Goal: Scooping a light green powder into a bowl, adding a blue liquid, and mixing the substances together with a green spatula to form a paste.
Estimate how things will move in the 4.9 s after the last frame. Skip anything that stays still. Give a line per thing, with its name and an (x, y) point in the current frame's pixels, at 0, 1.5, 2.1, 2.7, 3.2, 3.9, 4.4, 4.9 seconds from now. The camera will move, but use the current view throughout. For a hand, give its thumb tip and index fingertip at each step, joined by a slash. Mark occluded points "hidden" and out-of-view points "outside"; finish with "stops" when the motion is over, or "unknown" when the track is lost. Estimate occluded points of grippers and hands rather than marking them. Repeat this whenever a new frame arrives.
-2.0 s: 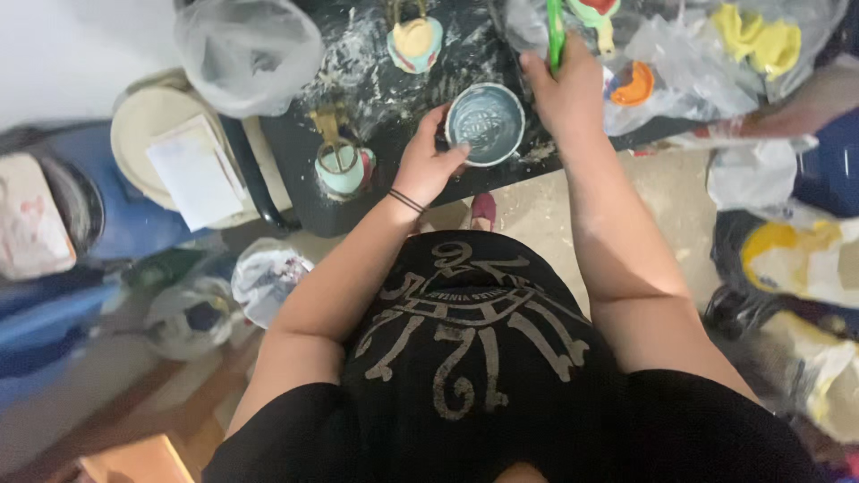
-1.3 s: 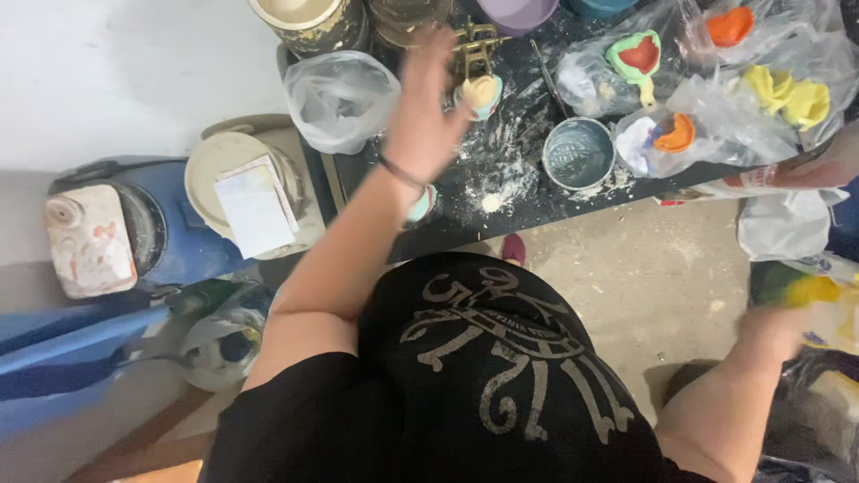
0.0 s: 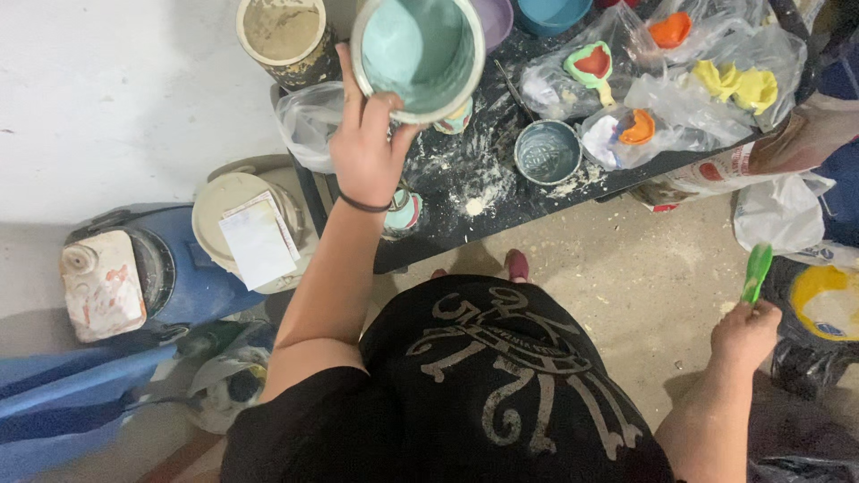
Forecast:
green spatula: (757, 274) (571, 165) (570, 169) (596, 172) (593, 175) (586, 167) (573, 171) (570, 174)
canister of light green powder: (416, 56) (510, 219) (502, 202) (507, 201) (506, 209) (504, 203) (483, 192) (482, 193)
left hand: (423, 112)/(394, 113) (517, 269)/(501, 262) (506, 253)/(490, 242) (504, 252)/(494, 242) (503, 258)/(493, 249) (508, 255)/(490, 245) (496, 242)/(473, 233) (495, 241)/(472, 234)
right hand: (748, 302)/(756, 303) (577, 194)/(579, 164) (585, 194)/(588, 183) (621, 206)/(618, 188) (621, 200)/(615, 185) (613, 193)/(613, 184) (599, 198)/(599, 190) (595, 200)/(595, 192)

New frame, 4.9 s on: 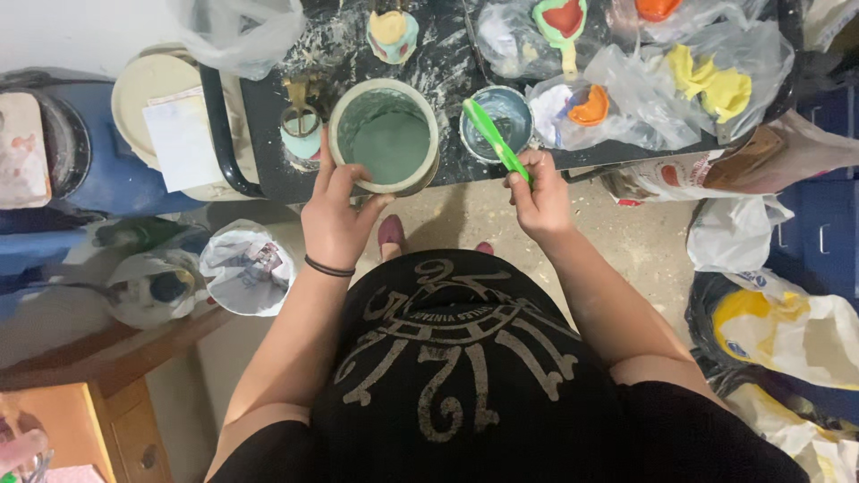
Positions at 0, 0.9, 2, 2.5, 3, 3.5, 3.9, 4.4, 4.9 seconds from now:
green spatula: (497, 140) (518, 140) hidden hidden hidden (441, 176) (455, 161) (543, 128) (540, 139)
canister of light green powder: (384, 137) (393, 138) (398, 144) (399, 145) (402, 148) (407, 147) (400, 136) (400, 127) (400, 134)
left hand: (391, 194)/(364, 180) (404, 191)/(369, 174) (439, 204)/(414, 200) (437, 203)/(416, 195) (443, 206)/(420, 201) (449, 201)/(432, 198) (446, 186)/(423, 176) (439, 177)/(416, 163) (441, 184)/(416, 172)
right hand: (515, 175)/(518, 165) (534, 172)/(540, 160) (452, 163)/(429, 144) (439, 169)/(429, 154) (450, 169)/(439, 161) (445, 170)/(437, 172) (473, 155)/(464, 153) (582, 129)/(572, 122) (568, 158)/(552, 156)

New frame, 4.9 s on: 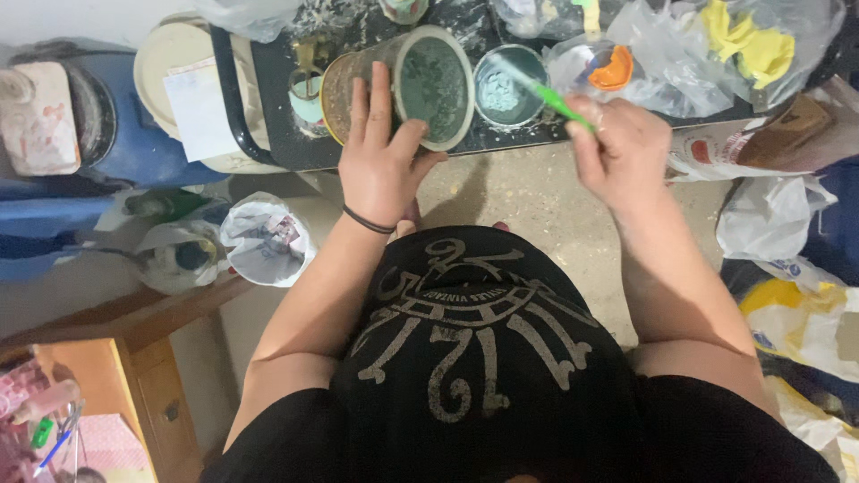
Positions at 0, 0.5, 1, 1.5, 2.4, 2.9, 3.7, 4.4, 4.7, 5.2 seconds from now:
green spatula: (548, 95) (495, 115) (451, 131) (560, 93) (486, 120) (449, 134) (543, 90) (522, 95) (513, 97) (498, 100)
canister of light green powder: (401, 91) (405, 104) (408, 105) (404, 89) (406, 107) (411, 108) (400, 96) (405, 112) (404, 110) (401, 97)
left hand: (444, 146)/(417, 132) (455, 156)/(430, 156) (468, 165)/(437, 156) (447, 141)/(426, 130) (464, 164)/(440, 155) (470, 160)/(447, 156) (447, 148)/(418, 138) (461, 160)/(444, 167) (461, 157)/(442, 164) (452, 149)/(428, 138)
right hand: (576, 115)/(561, 115) (456, 133)/(449, 129) (464, 125)/(453, 120) (593, 98)/(586, 83) (452, 122)/(457, 128) (462, 130)/(455, 119) (578, 113)/(563, 109) (460, 146)/(470, 142) (452, 141)/(447, 128) (530, 105)/(515, 94)

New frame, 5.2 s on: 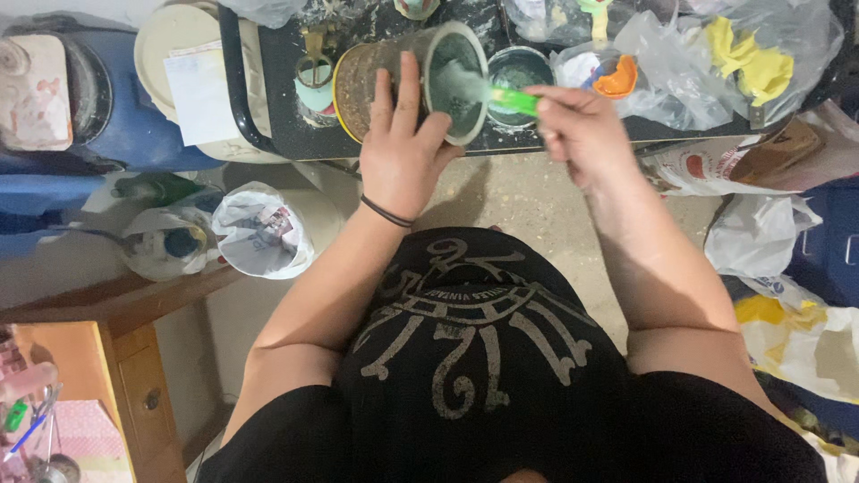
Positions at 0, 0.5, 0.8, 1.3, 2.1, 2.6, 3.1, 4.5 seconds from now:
green spatula: (507, 98) (552, 92) (451, 100) (500, 98) (575, 95) (456, 111) hidden (542, 116)
canister of light green powder: (411, 89) (409, 84) (412, 96) (416, 103) (408, 87) (410, 99) (417, 105) (405, 92)
left hand: (458, 145)/(436, 132) (451, 140)/(423, 127) (458, 154)/(434, 147) (471, 154)/(450, 160) (453, 140)/(426, 129) (456, 160)/(432, 146) (470, 157)/(450, 164) (443, 147)/(413, 142)
right hand: (540, 104)/(525, 93) (585, 114)/(570, 110) (480, 107)/(475, 112) (448, 139)/(444, 136) (596, 107)/(592, 90) (492, 119)/(488, 125) (450, 143)/(457, 149) (570, 130)/(557, 115)

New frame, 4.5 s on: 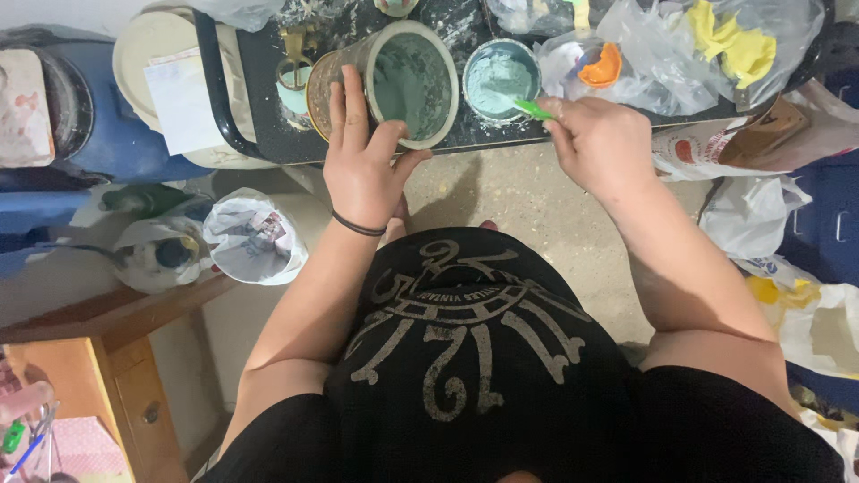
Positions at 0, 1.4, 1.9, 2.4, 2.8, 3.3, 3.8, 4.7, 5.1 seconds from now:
small blue-gray mixing bowl: (501, 81) (501, 81) (501, 81) (501, 81) (501, 81) (498, 80) (439, 76) (434, 77) (450, 62)
green spatula: (528, 107) (449, 123) (526, 91) (528, 97) (530, 81) (476, 93) stops
canister of light green powder: (388, 89) (396, 102) (384, 89) (382, 93) (379, 96) outside outside outside outside
left hand: (430, 143)/(399, 139) (447, 159)/(421, 151) (423, 148)/(395, 140) (422, 149)/(393, 144) (414, 153)/(387, 150) outside unknown
right hand: (556, 120)/(543, 106) (477, 129)/(462, 115) (546, 105)/(533, 88) (553, 102)/(537, 95) (550, 84)/(544, 84) (541, 67)/(530, 92) (488, 57)/(489, 68) outside (541, 27)/(569, 7)

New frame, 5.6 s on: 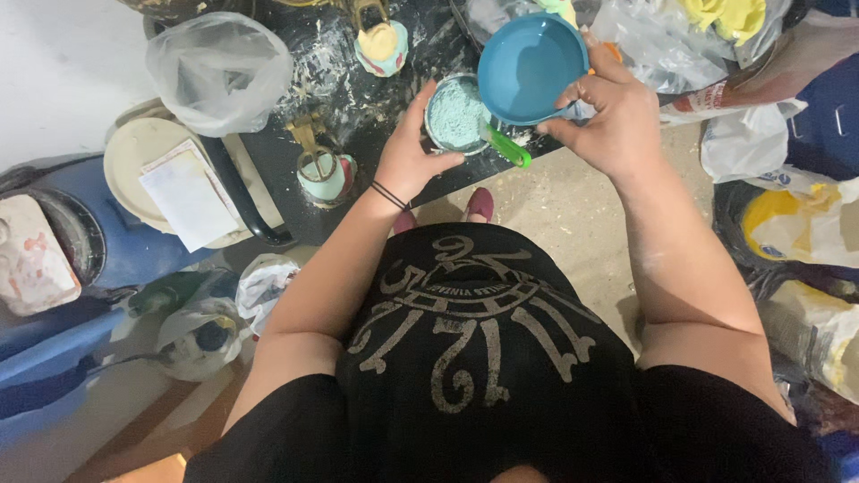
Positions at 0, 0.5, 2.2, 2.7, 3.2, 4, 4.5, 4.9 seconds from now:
green spatula: (506, 145) (506, 145) (506, 145) (506, 145) (502, 116) (494, 123) (494, 122) (501, 131)
bright blue plastic bowl: (533, 70) (525, 77) outside hidden hidden hidden hidden hidden
left hand: (461, 156)/(434, 82) (460, 157)/(434, 79) (459, 160)/(407, 89) (464, 161)/(416, 80) (471, 165)/(443, 76) (470, 154)/(444, 82) (469, 150)/(448, 100) (469, 156)/(447, 90)
right hand: (543, 127)/(560, 106) (545, 128)/(556, 110) outside (536, 37)/(532, 6) (484, 124)/(479, 108) (470, 133)/(466, 129) (470, 130)/(467, 128) (474, 138)/(470, 135)

